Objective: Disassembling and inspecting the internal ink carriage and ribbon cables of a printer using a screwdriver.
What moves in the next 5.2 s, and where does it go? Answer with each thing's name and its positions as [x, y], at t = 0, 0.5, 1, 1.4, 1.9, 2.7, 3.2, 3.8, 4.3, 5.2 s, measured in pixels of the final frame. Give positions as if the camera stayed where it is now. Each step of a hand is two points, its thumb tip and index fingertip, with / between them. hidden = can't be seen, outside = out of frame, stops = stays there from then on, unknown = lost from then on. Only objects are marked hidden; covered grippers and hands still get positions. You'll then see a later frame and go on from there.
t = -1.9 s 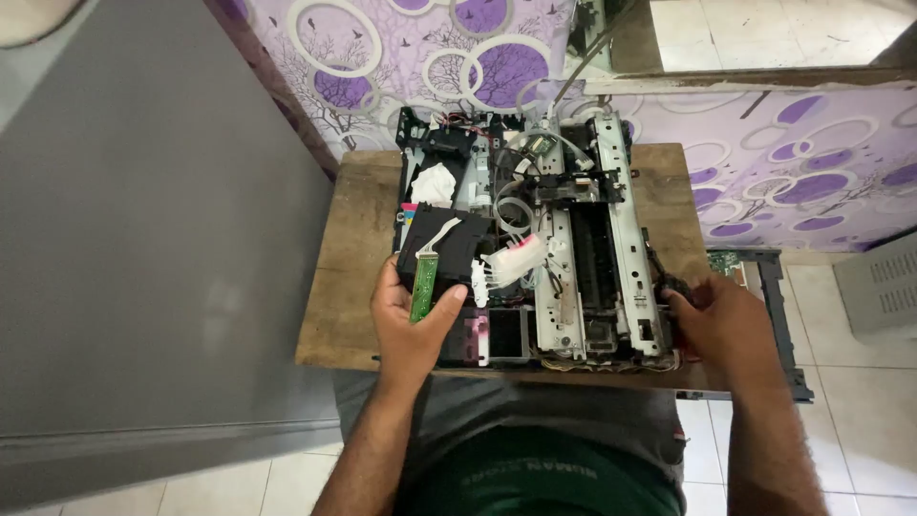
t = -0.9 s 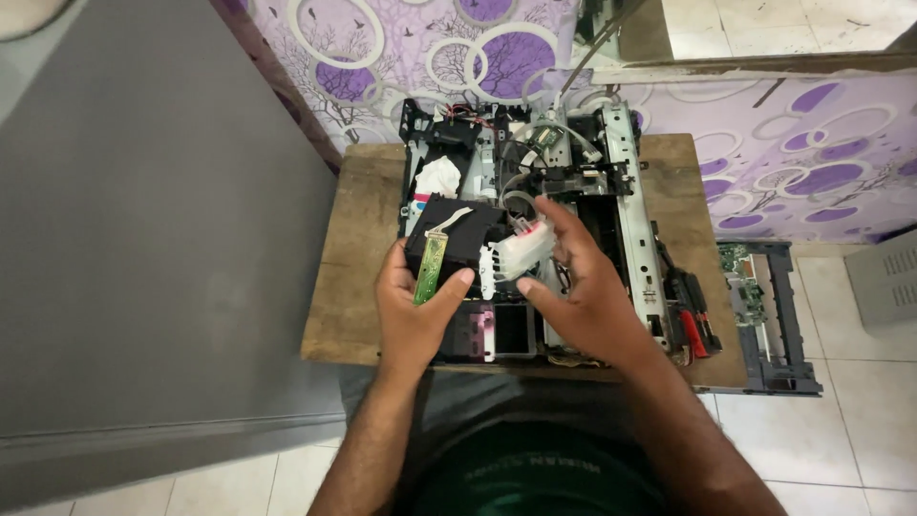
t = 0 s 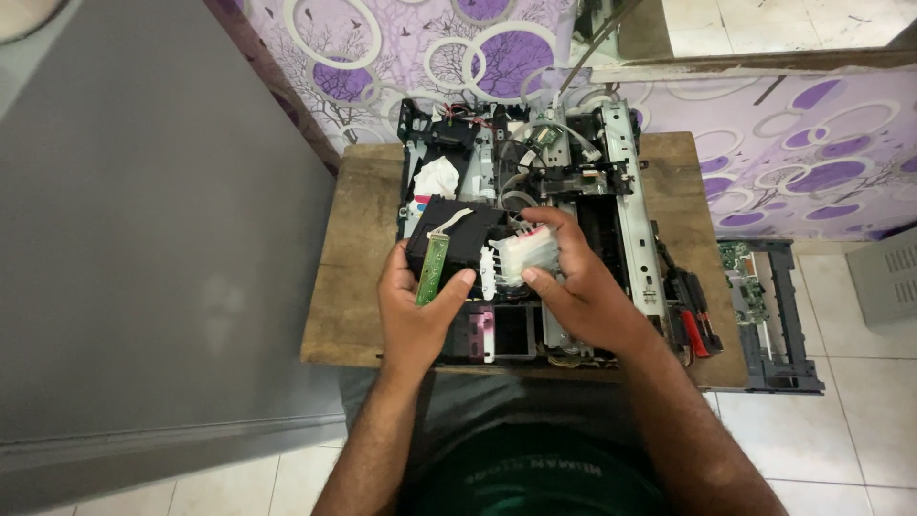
left hand: [477, 271]/[449, 247] [489, 280]/[452, 248] [500, 285]/[454, 250] [497, 284]/[453, 252] [494, 283]/[451, 250] [487, 278]/[444, 250] [489, 279]/[444, 251] [497, 289]/[453, 258] stops
right hand: [533, 267]/[528, 216] [531, 271]/[532, 217] [524, 282]/[531, 225] [520, 285]/[532, 228] [528, 273]/[526, 225] [525, 274]/[526, 222] [521, 278]/[526, 233] [533, 260]/[530, 243] [533, 265]/[530, 246] [524, 269]/[529, 245]

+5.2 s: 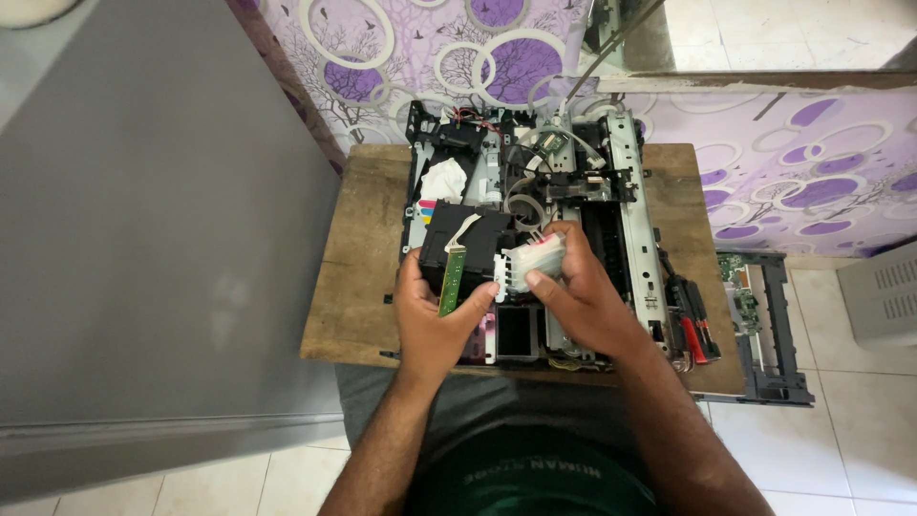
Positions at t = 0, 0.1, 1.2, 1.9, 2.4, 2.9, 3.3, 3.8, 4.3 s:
left hand: [502, 285]/[458, 255] [504, 286]/[461, 255] [504, 290]/[464, 262] [505, 288]/[463, 258] [504, 289]/[462, 261] [510, 296]/[460, 265] [506, 297]/[456, 271] [507, 297]/[457, 275] [509, 299]/[459, 279]

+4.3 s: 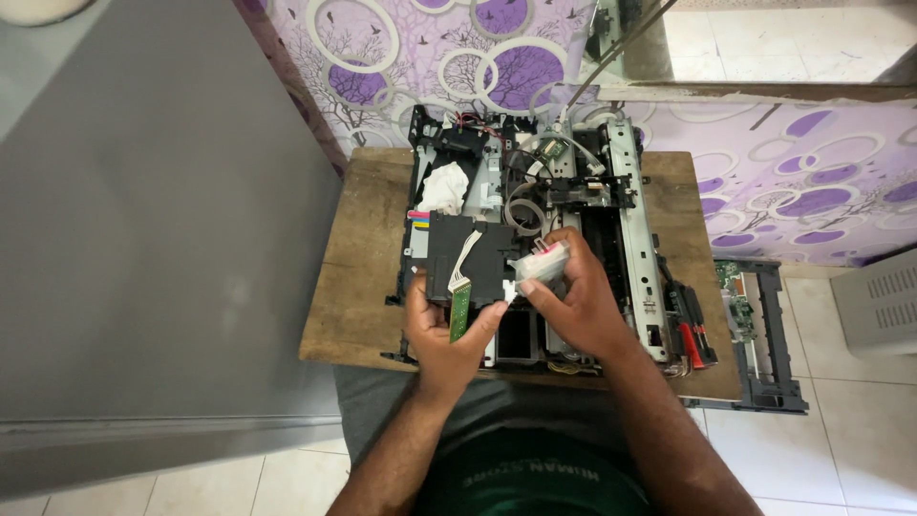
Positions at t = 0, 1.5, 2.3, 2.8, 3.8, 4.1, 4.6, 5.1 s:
black ink cartridge holder assembly with green circuit boards and translucent dampers: [468, 259] [477, 262] [465, 258] [472, 255] [469, 274] [484, 279] [477, 283] [463, 277]
left hand: [512, 300]/[463, 280] [517, 305]/[472, 282] [499, 303]/[458, 279] [484, 294]/[457, 262] [455, 297]/[452, 277] [473, 316]/[463, 309] [490, 335]/[460, 310] [459, 323]/[438, 282]
right hand: [525, 282]/[540, 262] [535, 284]/[544, 274] [538, 278]/[532, 271] [534, 283]/[534, 275] [521, 343]/[532, 245] [529, 337]/[525, 229] [503, 320]/[530, 201] [487, 325]/[522, 196]

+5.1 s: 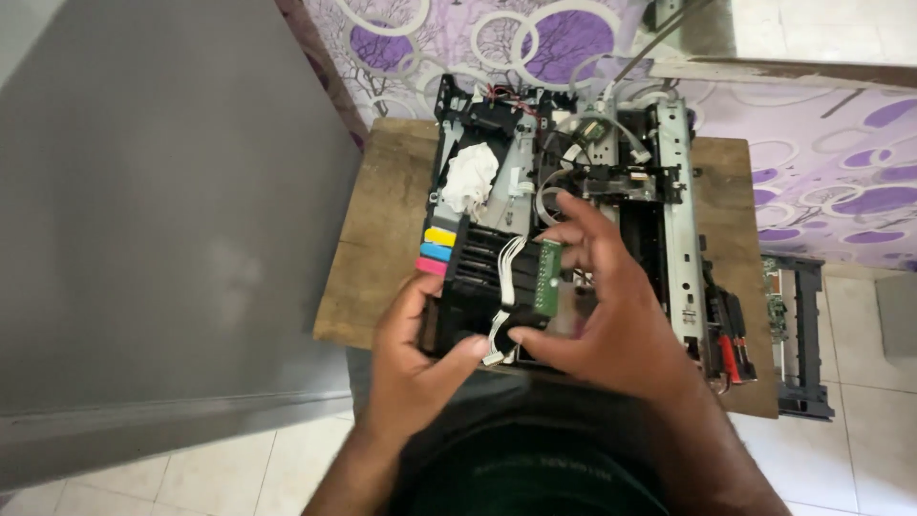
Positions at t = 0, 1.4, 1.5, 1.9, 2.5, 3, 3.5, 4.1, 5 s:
black ink cartridge holder assembly with green circuit boards and translucent dampers: [490, 284] [445, 274] stops
left hand: [482, 334]/[461, 287] [459, 291]/[433, 252] [457, 294]/[431, 257] [447, 292]/[425, 257] [432, 284]/[426, 255] [427, 289]/[421, 254] [425, 281]/[431, 256] [425, 282]/[433, 265] [418, 286]/[423, 255]
right hand: [513, 337]/[564, 197] [510, 352]/[546, 280] [556, 416]/[567, 408] [490, 392]/[501, 348] [486, 349]/[498, 333] [511, 383]/[520, 386] [459, 363]/[475, 343] [453, 369]/[444, 363] [507, 304]/[502, 310]

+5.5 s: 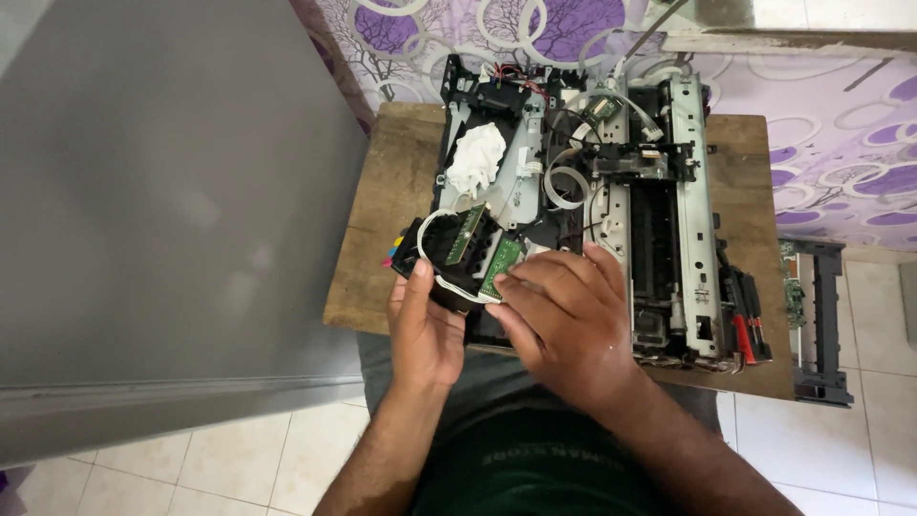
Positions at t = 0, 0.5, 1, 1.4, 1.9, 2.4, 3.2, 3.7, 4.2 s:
left hand: [426, 251]/[431, 241] [424, 253]/[431, 244] [425, 252]/[432, 244] [426, 249]/[436, 245] [443, 276]/[441, 242] [432, 272]/[438, 231] [429, 269]/[440, 236] [429, 272]/[439, 235] [439, 270]/[445, 231]
right hand: [489, 297]/[496, 283] [492, 292]/[496, 282] [492, 293]/[502, 280] [491, 312]/[515, 268] [496, 328]/[524, 249] [480, 322]/[517, 255] [491, 292]/[506, 264] [490, 292]/[504, 275] [506, 278]/[515, 284]

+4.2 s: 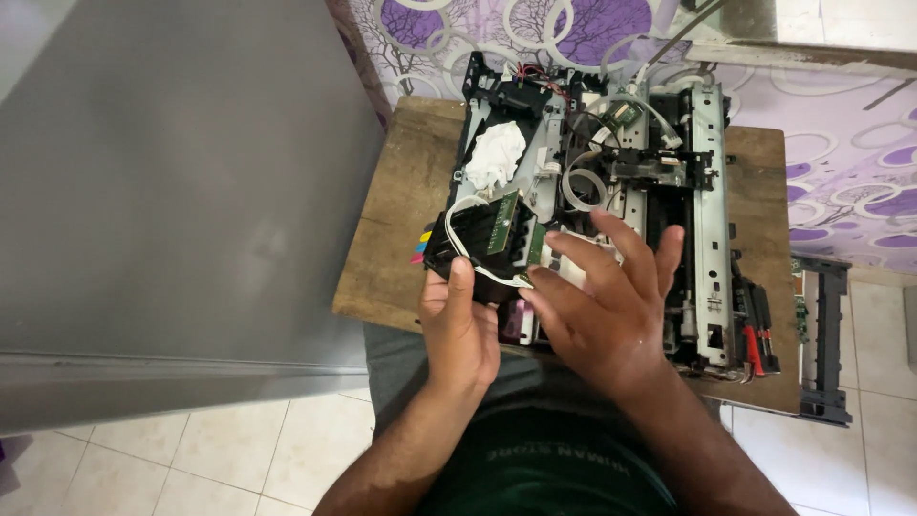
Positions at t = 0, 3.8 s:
black ink cartridge holder assembly with green circuit boards and translucent dampers: [480, 247] [517, 308]
left hand: [461, 262]/[466, 225] [520, 349]/[493, 289]
right hand: [526, 275]/[536, 281] [489, 232]/[496, 227]

